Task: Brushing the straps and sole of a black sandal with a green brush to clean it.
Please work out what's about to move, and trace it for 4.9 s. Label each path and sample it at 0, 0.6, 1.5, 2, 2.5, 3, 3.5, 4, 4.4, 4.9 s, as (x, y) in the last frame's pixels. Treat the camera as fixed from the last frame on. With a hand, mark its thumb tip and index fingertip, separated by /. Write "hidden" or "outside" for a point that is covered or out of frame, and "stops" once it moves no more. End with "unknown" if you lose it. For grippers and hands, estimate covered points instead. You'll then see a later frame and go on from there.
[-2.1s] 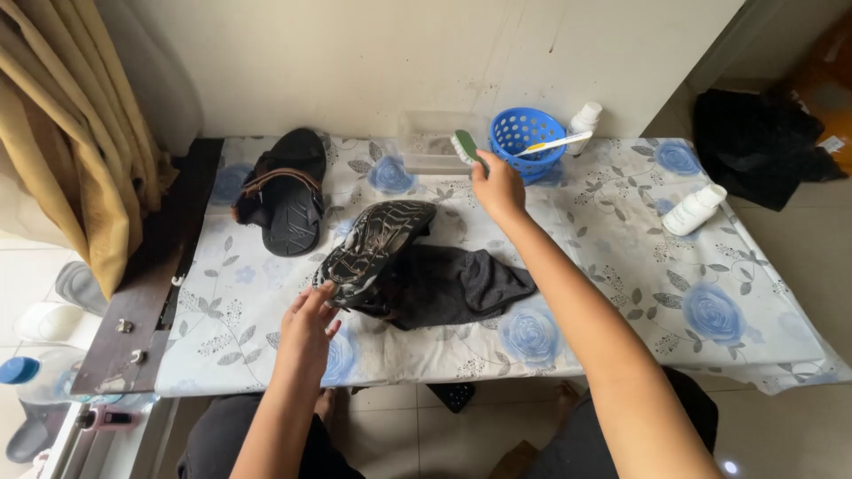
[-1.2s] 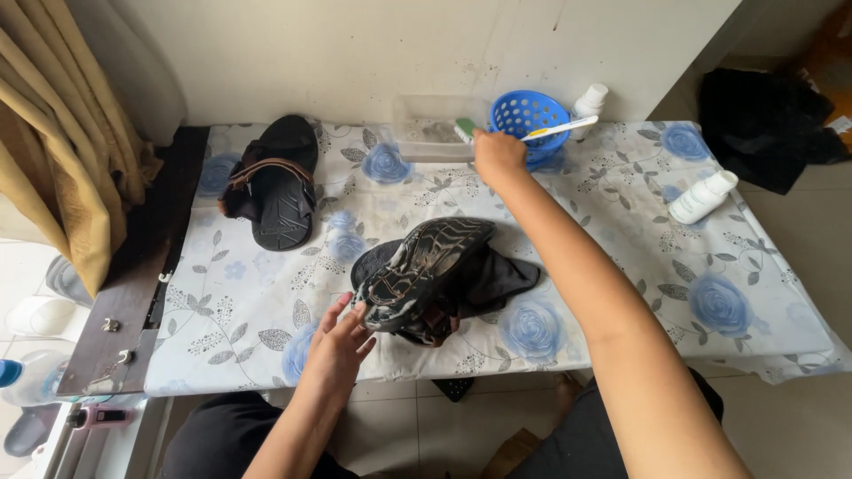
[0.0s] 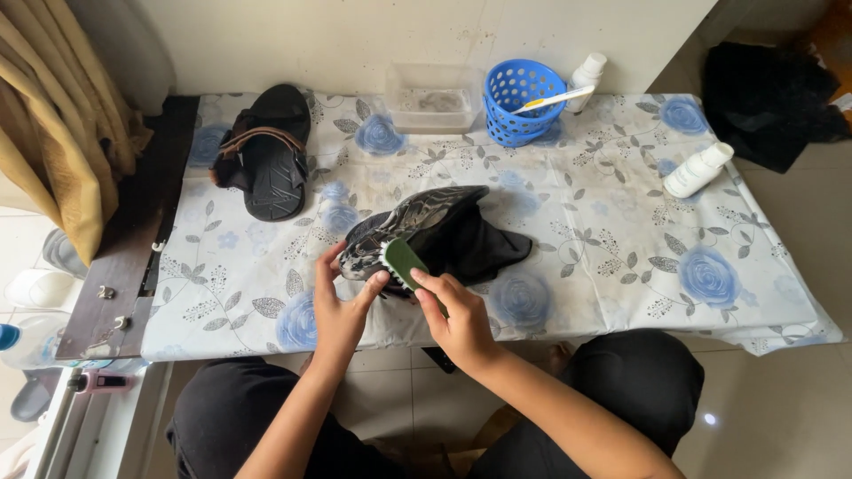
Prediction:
green scrub brush: (405, 266) (450, 229) (428, 265) (446, 265) (432, 277) (452, 261) (435, 276) (461, 243) (464, 238) (440, 270)
black sandal with patterned sole: (410, 234) (420, 239) (424, 234) stops
left hand: (387, 274)/(339, 244) (379, 281)/(375, 264) (372, 279)/(384, 261) (375, 282)/(385, 263) (380, 282)/(394, 266) (381, 279)/(391, 271) (384, 280)/(393, 269) (373, 280)/(382, 265) stops
right hand: (421, 294)/(415, 276) (460, 256)/(453, 241) (444, 255)/(447, 254) (454, 253)/(482, 253) (439, 268)/(476, 269) (461, 252)/(496, 254) (437, 262)/(467, 263) (467, 227)/(484, 244) (471, 222)/(483, 244) (443, 250)/(464, 267)

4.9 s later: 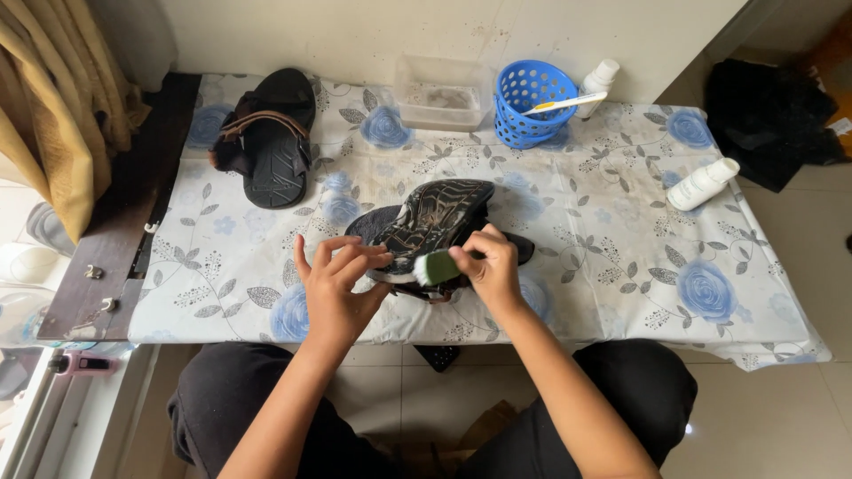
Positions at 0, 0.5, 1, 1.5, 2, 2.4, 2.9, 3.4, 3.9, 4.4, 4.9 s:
green scrub brush: (442, 266) (470, 226) (450, 242) (466, 222) (430, 265) (439, 261) (416, 283) (444, 258) (444, 255) (462, 224) (442, 231)
left hand: (380, 276)/(388, 263) (383, 278)/(390, 266) (378, 276)/(380, 264) (377, 279)/(381, 267) (377, 279)/(379, 267) (386, 282)/(390, 269) (393, 273)/(390, 272) (386, 277)/(387, 271) (383, 277)/(390, 268) (373, 281)/(380, 271) (368, 278)/(370, 268)
right hand: (446, 246)/(467, 264) (483, 214)/(491, 242) (460, 229)/(470, 252) (479, 214)/(484, 239) (438, 243)/(459, 261) (446, 243)/(478, 257) (421, 270)/(462, 275) (450, 247)/(486, 257) (456, 240)/(472, 260) (477, 218)/(489, 242) (452, 221)/(464, 243)

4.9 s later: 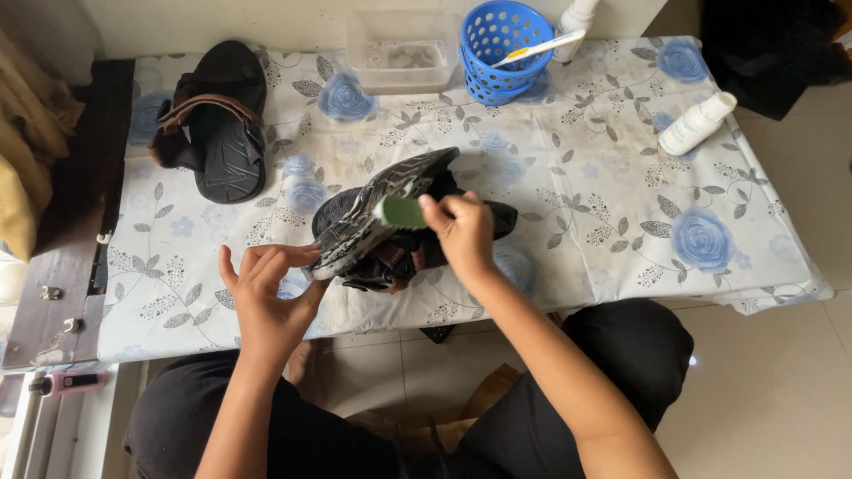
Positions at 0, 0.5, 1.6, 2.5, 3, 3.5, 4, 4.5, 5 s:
green scrub brush: (406, 213) (480, 155) (456, 184) (393, 233) (428, 202) (447, 186) (415, 212) (427, 197) (440, 199)
black sandal with patterned sole: (379, 220) (368, 233) (364, 234) (380, 231) (374, 236) (371, 236) (372, 235) (368, 238) (364, 241)
left hand: (321, 277)/(319, 267) (303, 275)/(292, 271) (294, 290)/(292, 280) (328, 289)/(330, 271) (311, 287)/(316, 265) (310, 292)/(312, 265) (311, 291)/(310, 264) (312, 292)/(310, 267) (312, 285)/(311, 265)
right hand: (415, 201)/(431, 224) (494, 151)/(503, 188) (460, 178)/(497, 196) (401, 223)/(437, 235) (432, 196)/(464, 216) (454, 180)/(486, 204) (423, 200)/(458, 218) (438, 186)/(470, 208) (443, 183)/(473, 196)

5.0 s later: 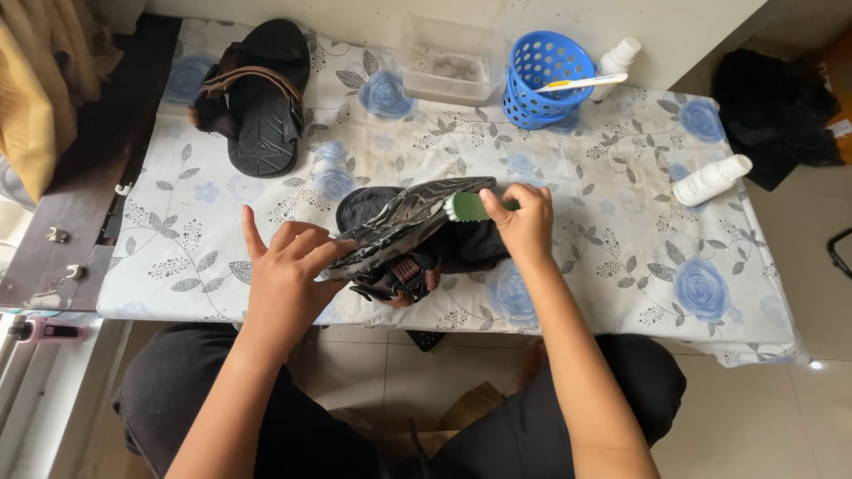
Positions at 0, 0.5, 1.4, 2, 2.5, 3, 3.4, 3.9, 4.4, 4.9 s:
green scrub brush: (473, 206) (423, 240) (408, 262) (435, 238) (400, 275) (441, 233) (445, 235) (410, 273) (442, 242) (458, 218)
black sandal with patterned sole: (402, 233) (414, 229) (413, 236) (412, 240) (411, 234) (412, 236) (411, 238) (413, 235) (422, 228) (421, 229)
left hand: (342, 268)/(349, 248) (349, 272)/(362, 253) (350, 269)/(362, 259) (348, 263)/(365, 256) (345, 267)/(364, 256) (350, 272)/(363, 257) (350, 272)/(363, 258) (348, 273)/(366, 258) (367, 269)/(378, 250) (370, 271)/(379, 249)
right hand: (479, 192)/(504, 209) (427, 220)/(459, 232) (416, 243)/(452, 250) (449, 225)/(473, 234) (409, 263)/(446, 261) (451, 216)/(480, 232) (458, 216)/(486, 238) (420, 251)/(454, 259) (451, 222)/(474, 239) (470, 204)/(493, 227)

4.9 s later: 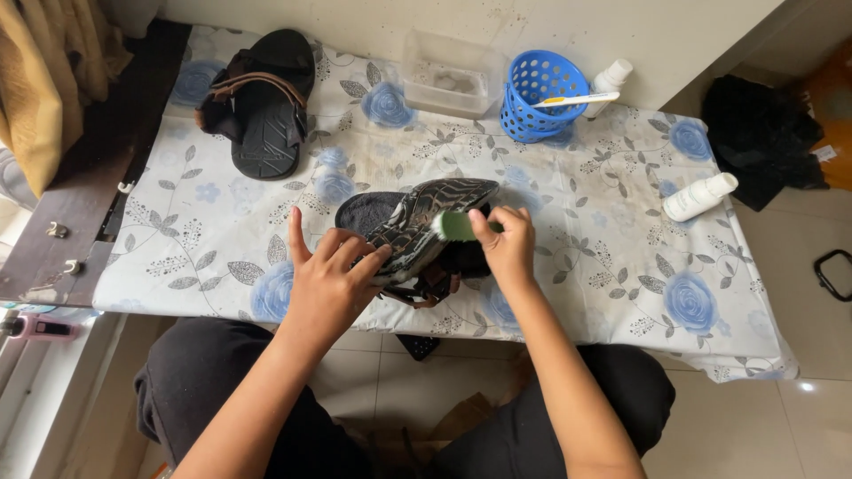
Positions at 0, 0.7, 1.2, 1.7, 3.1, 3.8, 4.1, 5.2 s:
green scrub brush: (459, 226) (456, 239) (409, 288) (456, 242) (467, 227) (442, 248) (435, 259) (434, 256)
right hand: (471, 213)/(492, 236) (463, 223)/(495, 243) (412, 269)/(456, 279) (464, 230)/(494, 243) (478, 216)/(500, 235) (449, 232)/(477, 248) stops

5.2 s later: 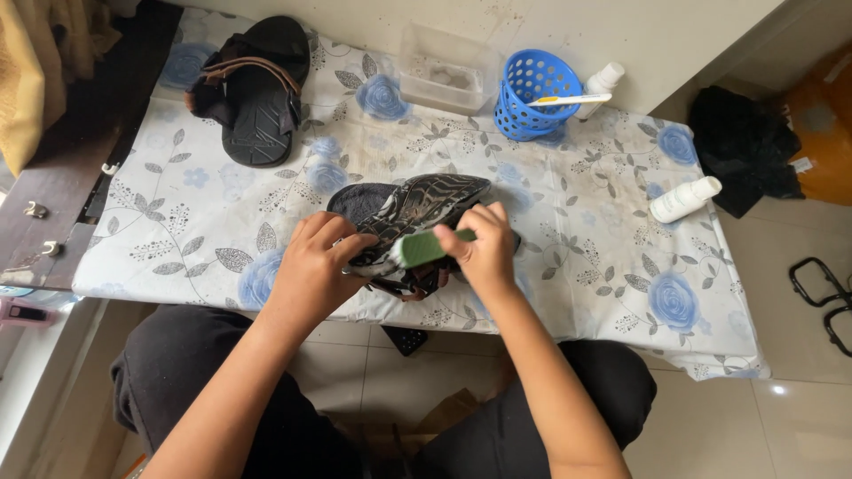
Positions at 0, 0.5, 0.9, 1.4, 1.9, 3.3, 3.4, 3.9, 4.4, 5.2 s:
green scrub brush: (426, 247) (443, 225) (449, 227) (413, 267) (429, 244) (405, 264) (443, 235) (407, 265) (425, 234) (460, 199)
right hand: (437, 225)/(466, 241) (449, 216)/(475, 237) (460, 213)/(486, 232) (421, 244)/(454, 261) (442, 221)/(467, 242) (418, 243)/(453, 255) (455, 218)/(490, 240) (416, 248)/(455, 259) (438, 217)/(463, 235) (477, 189)/(490, 210)

